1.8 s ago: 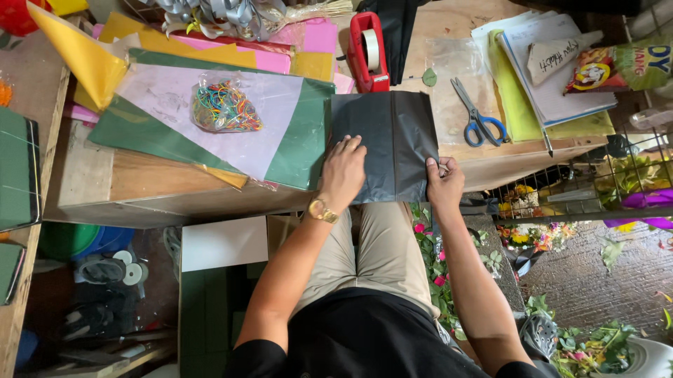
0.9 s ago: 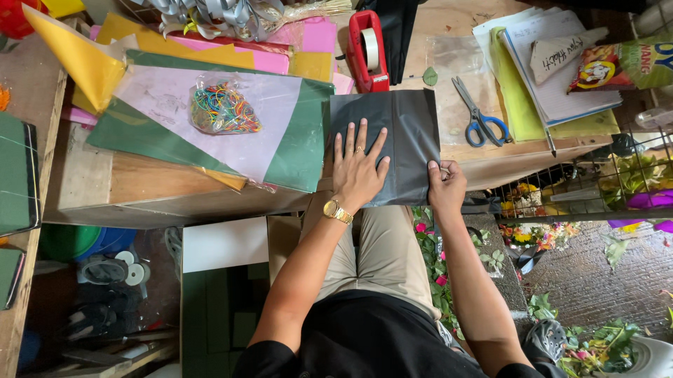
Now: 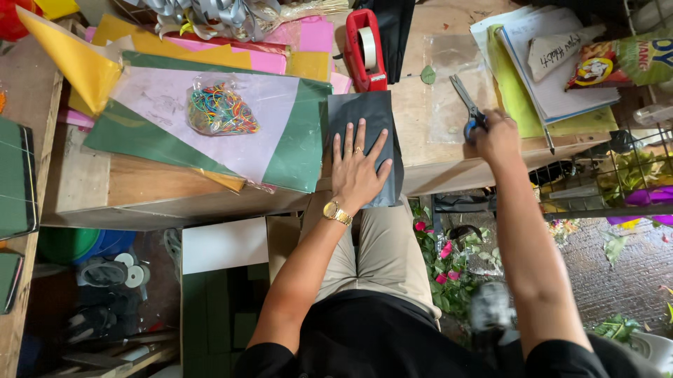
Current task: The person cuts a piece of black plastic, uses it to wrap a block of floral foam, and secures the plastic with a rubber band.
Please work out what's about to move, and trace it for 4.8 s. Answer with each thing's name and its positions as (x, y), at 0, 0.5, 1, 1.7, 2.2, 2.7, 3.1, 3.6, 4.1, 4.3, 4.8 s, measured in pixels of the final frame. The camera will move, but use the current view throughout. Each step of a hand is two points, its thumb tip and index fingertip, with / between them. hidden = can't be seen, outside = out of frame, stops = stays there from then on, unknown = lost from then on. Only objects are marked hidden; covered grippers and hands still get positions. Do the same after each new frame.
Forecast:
blue-handled scissors: (472, 111) (465, 192) (403, 251) (399, 229) (399, 228) (402, 214) (400, 206) (398, 205) (398, 195) (397, 192) (397, 186)
right hand: (478, 132)/(485, 112) (458, 203)/(452, 194) (404, 260)/(390, 260) (388, 234)/(386, 239) (386, 231)/(387, 237) (392, 216)/(391, 223) (388, 207)/(388, 214) (386, 206)/(387, 214) (385, 195)/(387, 202) (384, 195)/(387, 199) (385, 185)/(385, 193)

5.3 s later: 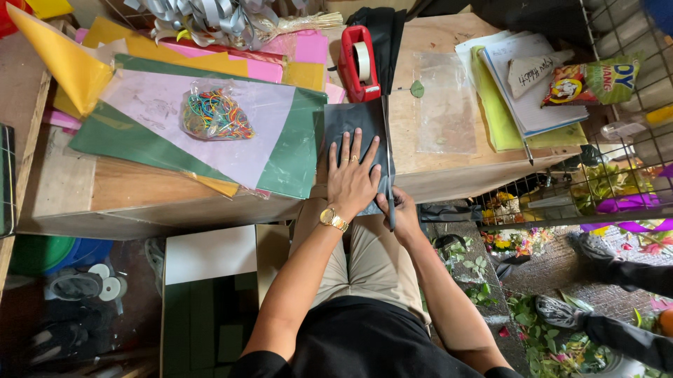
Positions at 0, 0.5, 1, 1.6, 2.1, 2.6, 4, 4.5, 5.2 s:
blue-handled scissors: (390, 192) (391, 186) (391, 180) (391, 161) (417, 133) (433, 146) stops
black plastic wrapping sheet: (356, 154) (357, 156) (357, 157) (356, 157) (355, 157) (354, 156) (364, 122) (337, 151) (342, 153)
left hand: (378, 169)/(377, 139) (378, 170)/(377, 140) (378, 170)/(378, 140) (375, 170)/(379, 141) (374, 166)/(376, 139) (376, 163)/(376, 136) (378, 162)/(396, 111) (348, 182)/(362, 146) (362, 179)/(364, 145)
right hand: (377, 194)/(382, 203) (378, 185)/(383, 195) (378, 178)/(381, 188) (379, 159)/(379, 166) (408, 144)/(419, 131) (391, 169)/(390, 173) (436, 197)/(436, 193) (402, 158)/(408, 153) (404, 154)/(409, 148)

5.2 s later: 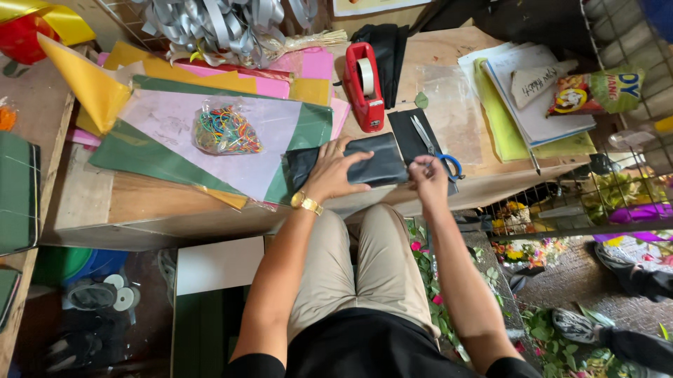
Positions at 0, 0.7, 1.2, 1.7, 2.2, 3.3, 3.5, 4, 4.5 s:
left hand: (368, 190)/(370, 157) (367, 190)/(370, 159) (365, 191)/(369, 160) (366, 191)/(370, 160) (367, 192)/(370, 161) (367, 192)/(370, 161) (366, 193)/(370, 161) (367, 192)/(370, 160) (340, 211)/(384, 176)
right hand: (410, 165)/(414, 159) (379, 98)/(381, 103) (413, 123)/(417, 122) (404, 189)/(407, 186) (402, 183)/(405, 169) (396, 168)/(406, 146) (403, 143)/(408, 139) (392, 178)/(394, 160) (401, 185)/(396, 174)

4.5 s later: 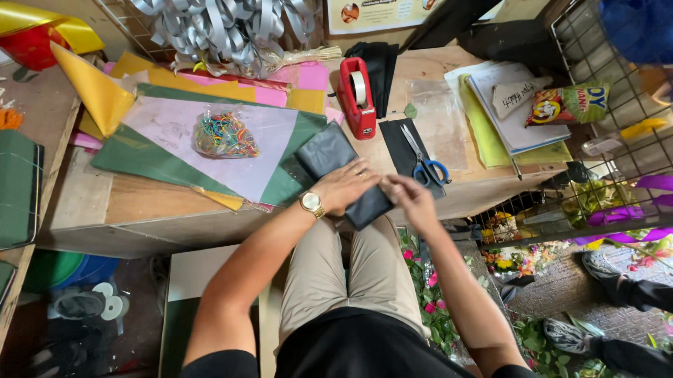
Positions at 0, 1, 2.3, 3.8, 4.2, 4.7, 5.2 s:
left hand: (334, 212)/(376, 178) (365, 172)/(365, 166) (375, 184)/(364, 165) stops
right hand: (392, 186)/(387, 176) (381, 140)/(382, 138) (391, 202)/(396, 201) (379, 200)/(377, 188) (375, 205)/(376, 185) (375, 202)/(376, 186) (369, 209)/(375, 185)

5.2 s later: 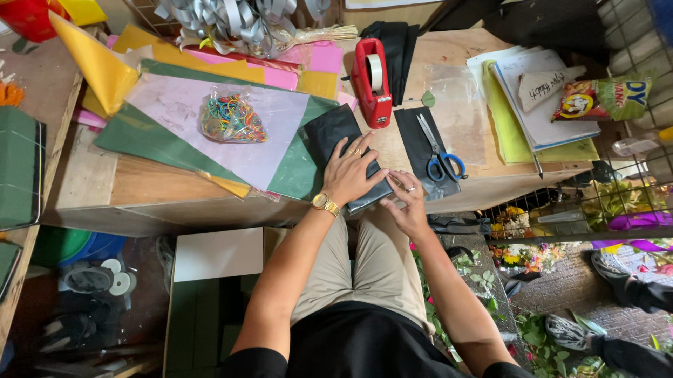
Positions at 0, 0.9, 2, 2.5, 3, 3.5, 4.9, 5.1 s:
black plastic wrapping sheet: (347, 158) (347, 156) (331, 159) (328, 157) stops
green floral foam block: (347, 163) (346, 161) (333, 166) (328, 163) stops
left hand: (387, 171)/(374, 158) (365, 150)/(352, 137) (355, 183)/(355, 159) (358, 184)/(358, 157) (360, 184)/(370, 151) stops
right hand: (378, 201)/(385, 176) (384, 196)/(383, 172) (377, 180)/(374, 166) (384, 91)/(382, 94) (394, 116)/(397, 117) (377, 185)/(381, 183) (374, 180)/(377, 176) (374, 176)/(381, 159)

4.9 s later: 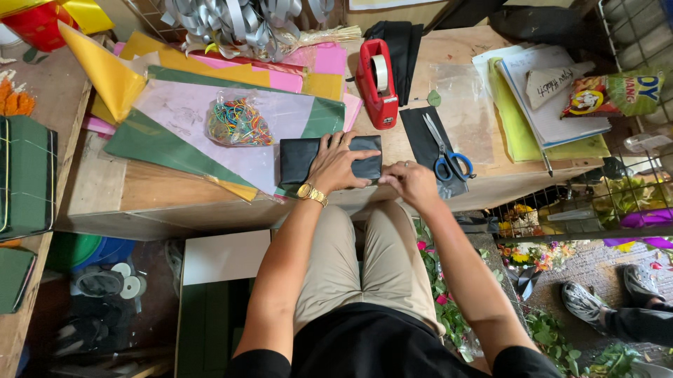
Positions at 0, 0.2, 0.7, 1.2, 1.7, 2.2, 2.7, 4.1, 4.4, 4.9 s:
black plastic wrapping sheet: (330, 161) (331, 161) (330, 160) (330, 160) (333, 144) (329, 145) (328, 142) stops
left hand: (370, 185)/(377, 153) (371, 185)/(377, 154) (371, 185)/(377, 153) (370, 185)/(376, 153) (341, 185)/(381, 145) (356, 202)/(375, 157) (369, 162)/(370, 161) (372, 174)/(370, 163) stops
right hand: (381, 179)/(384, 175) (380, 176)/(387, 158) (380, 174)/(382, 168) (372, 169)/(379, 166) (412, 133)/(410, 128) (389, 91)/(389, 95) (410, 123)/(415, 124) (377, 155)/(385, 151) (379, 172)/(380, 163) (374, 170)/(371, 158)

